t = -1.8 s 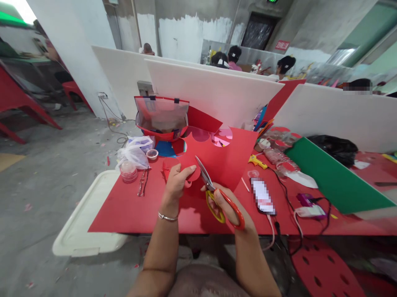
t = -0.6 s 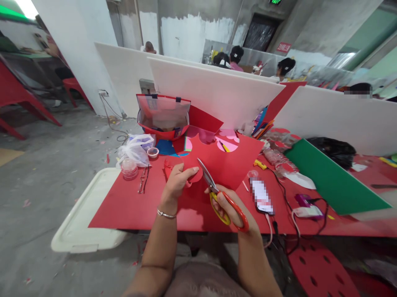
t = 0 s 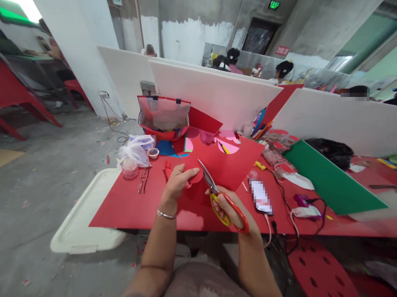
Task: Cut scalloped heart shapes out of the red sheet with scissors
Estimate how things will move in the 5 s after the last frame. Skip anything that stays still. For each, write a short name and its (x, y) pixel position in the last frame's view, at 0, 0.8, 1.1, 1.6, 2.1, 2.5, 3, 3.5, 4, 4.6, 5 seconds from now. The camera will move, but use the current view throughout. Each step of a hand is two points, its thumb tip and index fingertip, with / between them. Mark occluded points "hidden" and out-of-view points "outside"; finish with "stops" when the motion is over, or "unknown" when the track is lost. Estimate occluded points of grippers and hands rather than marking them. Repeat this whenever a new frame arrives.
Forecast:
red paper sheet with scalloped edge: (223, 168) (231, 166) (227, 166) (226, 168) (225, 171) (224, 173) (222, 175) (219, 179) (219, 181) stops
small red paper heart: (195, 175) (202, 162) (199, 164) (200, 166) (200, 171) stops
left hand: (200, 168)/(195, 174) (194, 162)/(189, 165) (202, 161)/(197, 167) (204, 161)/(199, 169) (204, 163)/(199, 166) (206, 165)/(201, 171) (205, 166)/(202, 172) (204, 166)/(201, 174) stops
right hand: (216, 193)/(208, 195) (210, 191)/(203, 184) (208, 192)/(201, 187) (213, 190)/(201, 188) (213, 190)/(201, 188) (214, 189)/(202, 189) (216, 188)/(203, 189) (214, 190)/(202, 190) stops

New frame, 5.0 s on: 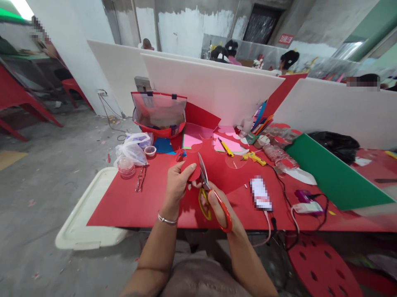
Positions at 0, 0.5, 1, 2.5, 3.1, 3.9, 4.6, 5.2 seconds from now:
scissors with red and yellow handles: (208, 189) (207, 189) (208, 191) (205, 216) (213, 202) (207, 198) (204, 197) (203, 197)
red paper sheet with scalloped edge: (212, 181) (209, 182) (208, 183) (208, 199) (211, 191) (204, 187) (201, 186) (199, 185)
small red paper heart: (194, 171) (192, 172) (192, 174) (190, 181) (201, 177) (195, 175) (193, 175) (192, 175)
left hand: (197, 163)/(195, 174) (196, 165)/(194, 175) (197, 166)/(195, 176) (196, 182)/(193, 182) (207, 178)/(201, 188) (201, 176)/(195, 185) (198, 176)/(191, 186) (197, 176)/(190, 186)
right hand: (208, 191)/(197, 189) (208, 192)/(197, 191) (208, 193)/(204, 201) (199, 224)/(191, 209) (216, 203)/(202, 202) (210, 197)/(197, 199) (206, 197)/(194, 198) (206, 197)/(194, 198)

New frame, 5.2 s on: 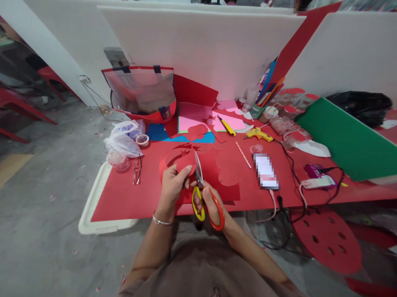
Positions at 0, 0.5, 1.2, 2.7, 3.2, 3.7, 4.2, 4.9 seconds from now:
scissors with red and yellow handles: (202, 186) (202, 187) (204, 189) (203, 192) (203, 192) (203, 193) stops
red paper sheet with scalloped edge: (196, 175) (195, 175) (195, 178) (189, 183) (188, 184) (187, 184) (186, 185) (184, 187)
small red paper heart: (186, 165) (186, 166) (186, 168) (185, 172) (186, 173) (186, 174) stops
right hand: (204, 187)/(192, 188) (204, 189)/(193, 190) (204, 193)/(194, 192) (204, 196)/(193, 194) (205, 198)/(193, 194) (204, 198)/(194, 196) (204, 201)/(192, 197) (203, 202)/(192, 198)

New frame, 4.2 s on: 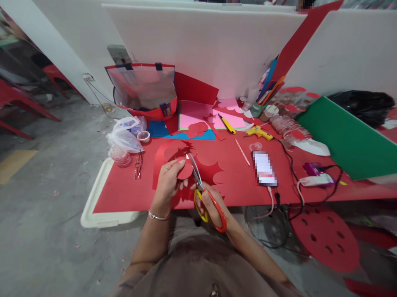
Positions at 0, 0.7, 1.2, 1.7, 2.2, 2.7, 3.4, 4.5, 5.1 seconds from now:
red paper sheet with scalloped edge: (185, 178) (183, 180) (182, 180) (181, 179) (180, 179) (180, 179) (178, 179) stops

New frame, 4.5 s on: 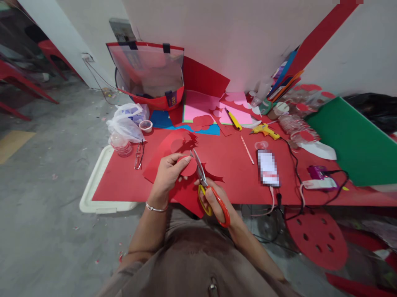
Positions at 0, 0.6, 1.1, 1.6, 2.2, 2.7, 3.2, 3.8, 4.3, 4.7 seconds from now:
scissors with red and yellow handles: (205, 183) (205, 183) (205, 183) (207, 180) (214, 168) (205, 173) (231, 126) (214, 131) (221, 132) (222, 132)
red paper sheet with scalloped edge: (179, 174) (179, 175) (179, 175) (180, 185) (179, 189) (181, 188) (197, 160) (195, 172) stops
small red paper heart: (189, 165) (187, 163) (187, 163) (185, 161) (183, 156) (174, 154) (190, 145) (204, 136) (207, 139) (206, 139)
left hand: (190, 157)/(191, 163) (189, 155)/(189, 160) (189, 155)/(189, 161) (187, 152)/(186, 159) (183, 148)/(183, 155) (175, 148)/(174, 151) (186, 125)/(186, 130) (203, 132)/(200, 129) (208, 135)/(206, 131) (207, 134)/(201, 134)
right hand: (205, 189)/(195, 186) (205, 189)/(196, 187) (205, 189)/(195, 188) (205, 181)/(198, 183) (205, 173)/(212, 165) (199, 180)/(204, 171) (222, 134)/(229, 127) (204, 134)/(209, 128) (209, 134)/(215, 129) (208, 135)/(215, 130)

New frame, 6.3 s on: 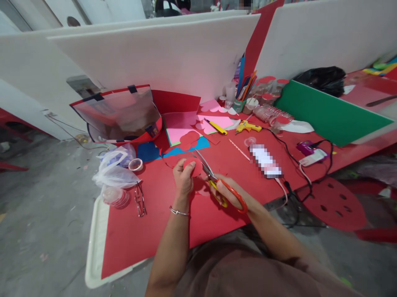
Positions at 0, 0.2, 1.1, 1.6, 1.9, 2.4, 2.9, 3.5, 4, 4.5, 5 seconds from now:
scissors with red and yellow handles: (215, 180) (214, 179) (214, 179) (214, 179) (214, 179) (215, 178) (216, 155) (208, 148) (209, 149) (211, 149) (213, 149)
small red paper heart: (194, 167) (194, 166) (193, 167) (193, 167) (192, 167) (192, 167) (199, 162) (197, 159) (197, 159) (197, 158) (200, 158)
left hand: (194, 161)/(191, 167) (194, 161)/(191, 168) (194, 162)/(191, 167) (194, 163)/(191, 166) (194, 163)/(191, 167) (195, 162)/(191, 166) (199, 159)/(197, 166) (201, 160)/(194, 151) (202, 157)/(192, 152) (195, 157)/(189, 155) (203, 159)/(196, 153)
right hand: (216, 181)/(204, 181) (216, 182)/(205, 182) (215, 182)/(205, 182) (215, 182)/(206, 183) (215, 182)/(206, 183) (213, 180)/(207, 181) (204, 162)/(208, 152) (199, 153)/(201, 146) (201, 155)/(202, 148) (203, 155)/(204, 148) (203, 155)/(206, 148)

